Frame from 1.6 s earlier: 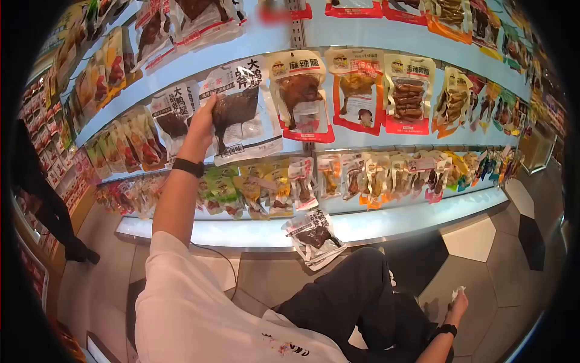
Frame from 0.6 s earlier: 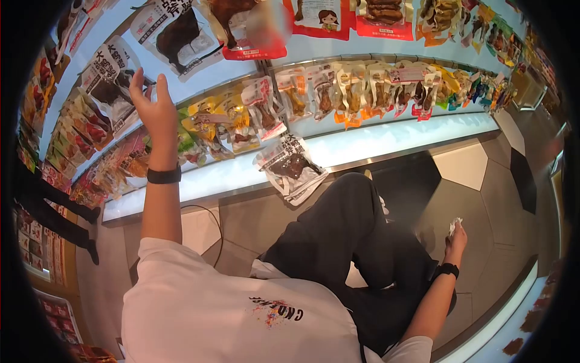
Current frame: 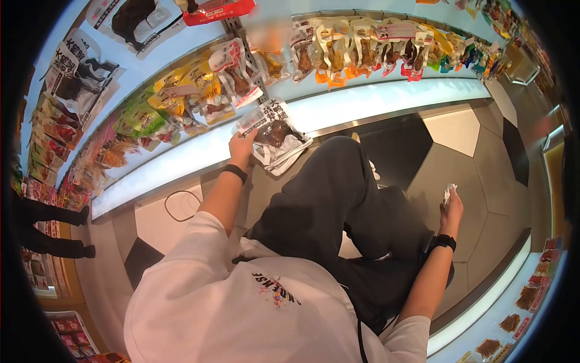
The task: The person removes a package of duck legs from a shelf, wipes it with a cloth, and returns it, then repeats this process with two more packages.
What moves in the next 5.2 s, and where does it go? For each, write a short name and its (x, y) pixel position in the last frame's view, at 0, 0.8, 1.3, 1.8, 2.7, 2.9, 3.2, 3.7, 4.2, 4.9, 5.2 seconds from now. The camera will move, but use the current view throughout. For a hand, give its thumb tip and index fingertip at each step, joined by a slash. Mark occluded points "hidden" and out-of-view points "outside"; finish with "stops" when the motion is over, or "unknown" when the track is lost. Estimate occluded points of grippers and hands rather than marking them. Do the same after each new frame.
white duck leg package: (273, 133) (303, 109) (419, 145) (453, 134) (444, 152) (444, 156) (443, 153) (442, 154) (444, 155) (432, 137) (430, 134)
crumpled white cloth: (449, 192) (445, 189) (451, 157) (445, 139) (445, 149) (462, 151) (461, 153) (453, 153) (449, 150) (434, 148) (447, 153)
left hand: (255, 131)/(244, 137) (261, 84)/(264, 81) (412, 117)/(422, 121) (441, 110)/(456, 123) (439, 138)/(445, 150) (442, 133)/(451, 145) (438, 126)/(455, 141) (441, 134)/(453, 147) (436, 131)/(448, 141) (418, 108)/(434, 117) (418, 107)/(429, 111)
right hand: (452, 189)/(449, 189) (449, 184)/(446, 182) (449, 165)/(452, 157) (442, 151)/(447, 138) (435, 159)/(441, 148) (454, 161)/(458, 153) (456, 160)/(462, 152) (447, 160)/(452, 153) (445, 159)/(450, 151) (431, 160)/(436, 150) (446, 164)/(450, 156)

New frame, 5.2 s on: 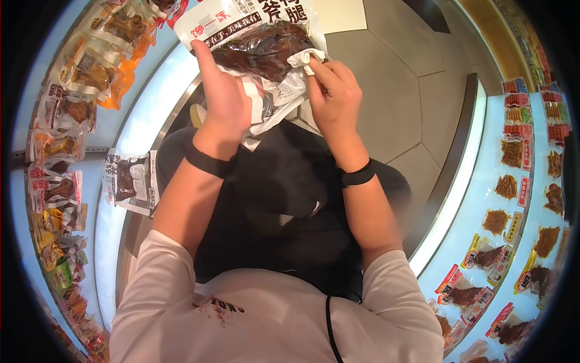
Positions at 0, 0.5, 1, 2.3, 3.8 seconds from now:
white duck leg package: (259, 53) (292, 66) (227, 96) (247, 118) hidden
crumpled white cloth: (305, 59) (263, 87) (206, 137) (292, 78) (312, 97)
left hand: (200, 40)/(237, 24) (247, 28)/(274, 26) (230, 62)/(274, 57) (295, 75)/(316, 88) unknown
right hand: (315, 75)/(312, 61) (328, 63)/(318, 52) (237, 140)/(230, 131) (283, 87)/(286, 94) (303, 84)/(320, 85)

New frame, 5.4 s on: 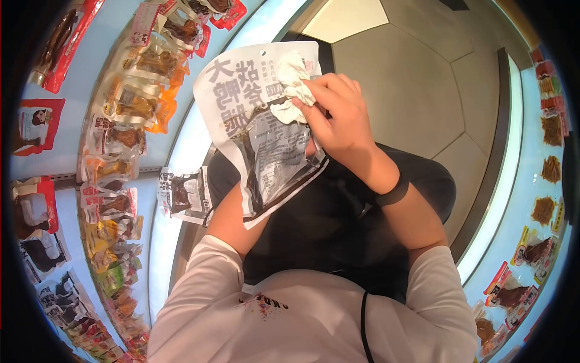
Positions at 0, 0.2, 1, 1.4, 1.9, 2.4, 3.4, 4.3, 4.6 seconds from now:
white duck leg package: hidden (268, 117) (273, 174) (51, 286) (41, 269) (38, 247) (35, 261) stops
white duck leg package: (185, 194) (185, 194) (185, 194) (185, 194) (185, 194) (185, 194) (187, 197) (172, 221) (152, 244)
crumpled white cloth: (292, 87) (236, 181) (376, 75) (378, 82) (376, 81) (374, 83) (368, 88) (361, 87) (352, 85)
right hand: (300, 112)/(294, 94) (267, 176)/(250, 168) (378, 75)/(374, 73) (379, 81)/(372, 80) (377, 81)/(371, 80) (376, 83)/(370, 83) (369, 86)/(366, 88) (362, 86)/(357, 87) (353, 84)/(347, 85)

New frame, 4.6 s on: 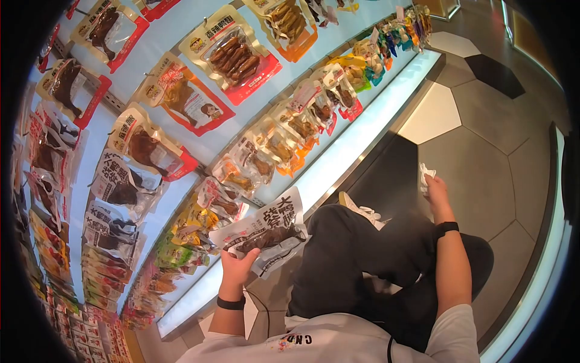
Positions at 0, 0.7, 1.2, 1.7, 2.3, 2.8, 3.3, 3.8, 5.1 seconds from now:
white duck leg package: (263, 233) (412, 168) (407, 173) (408, 172) (397, 163) (410, 174) (411, 171) (404, 170) (399, 162)
crumpled white cloth: (425, 176) (460, 151) (423, 156) (402, 168) (429, 155) (427, 156) (405, 164) (424, 161) (432, 154)
left hand: (257, 250)/(245, 233) (392, 147)/(402, 149) (388, 151)/(403, 154) (385, 152)/(399, 152) (372, 148)/(385, 147) (393, 157)/(405, 159) (393, 157)/(404, 157) (391, 158)/(397, 159) (375, 150)/(386, 148)
right hand: (426, 175)/(422, 176) (459, 157)/(466, 152) (420, 170)/(424, 159) (402, 183)/(403, 172) (429, 164)/(432, 160) (421, 170)/(424, 162) (407, 178)/(409, 168) (424, 170)/(426, 163) (430, 167)/(433, 157)

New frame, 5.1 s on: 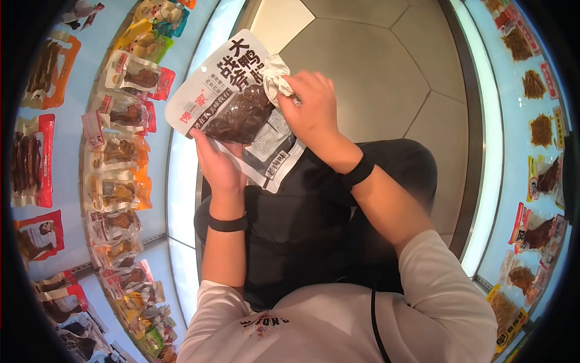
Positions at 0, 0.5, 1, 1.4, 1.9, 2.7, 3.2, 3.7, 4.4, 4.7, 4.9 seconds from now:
white duck leg package: (239, 113) (222, 111) (219, 116) (220, 114) (214, 109) (231, 108) (237, 106) (254, 117) (228, 157) (215, 164) (222, 155)
crumpled white cloth: (276, 78) (288, 74) (272, 80) (275, 84) (280, 88) (252, 124) (242, 147) (250, 115) (255, 121) (213, 206) (214, 192)
left hand: (191, 130)/(209, 111) (171, 136)/(185, 109) (169, 138)/(183, 111) (170, 138)/(185, 112) (167, 142)/(184, 117) (185, 131)/(201, 109) (195, 127)/(214, 104) (220, 122)/(237, 106) (185, 138)/(200, 121) (216, 129)/(241, 117) (216, 127)/(252, 108)
right hand: (282, 97)/(280, 82) (289, 94)/(291, 81) (277, 103)/(277, 86) (274, 106)/(276, 92) (278, 102)/(286, 97) (250, 137)/(256, 129) (247, 159)/(244, 146) (255, 134)/(255, 121) (257, 128)/(253, 122) (232, 201)/(222, 197) (232, 192)/(220, 186)

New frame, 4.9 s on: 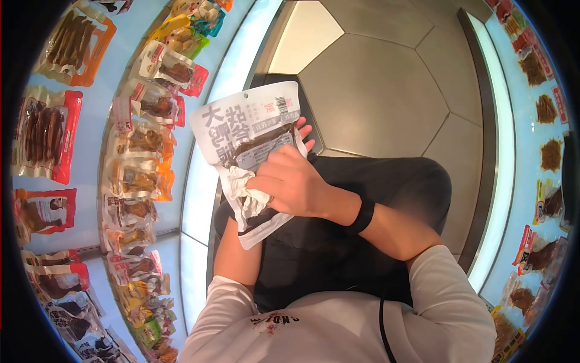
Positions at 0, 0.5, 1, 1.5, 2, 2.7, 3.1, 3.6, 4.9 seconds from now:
white duck leg package: (255, 156) (263, 154) (249, 148) (244, 154) (243, 153) (145, 335) (88, 352) (85, 335) (78, 330)
crumpled white cloth: (246, 191) (283, 125) (264, 155) (262, 156) (243, 214) (320, 101) (316, 104) (319, 107) (316, 113)
left hand: (252, 129)/(288, 115) (229, 141)/(256, 120) (227, 124)/(270, 96) (235, 127)/(271, 100) (219, 135)/(265, 110) (118, 320)/(120, 296) unknown
right hand: (263, 193)/(254, 185) (285, 141)/(288, 127) (275, 164)/(271, 149) (270, 162)/(269, 152) (253, 216)/(247, 208) (323, 101)/(319, 97) (318, 106)/(317, 102) (321, 107)/(320, 104) (318, 111)/(317, 108)

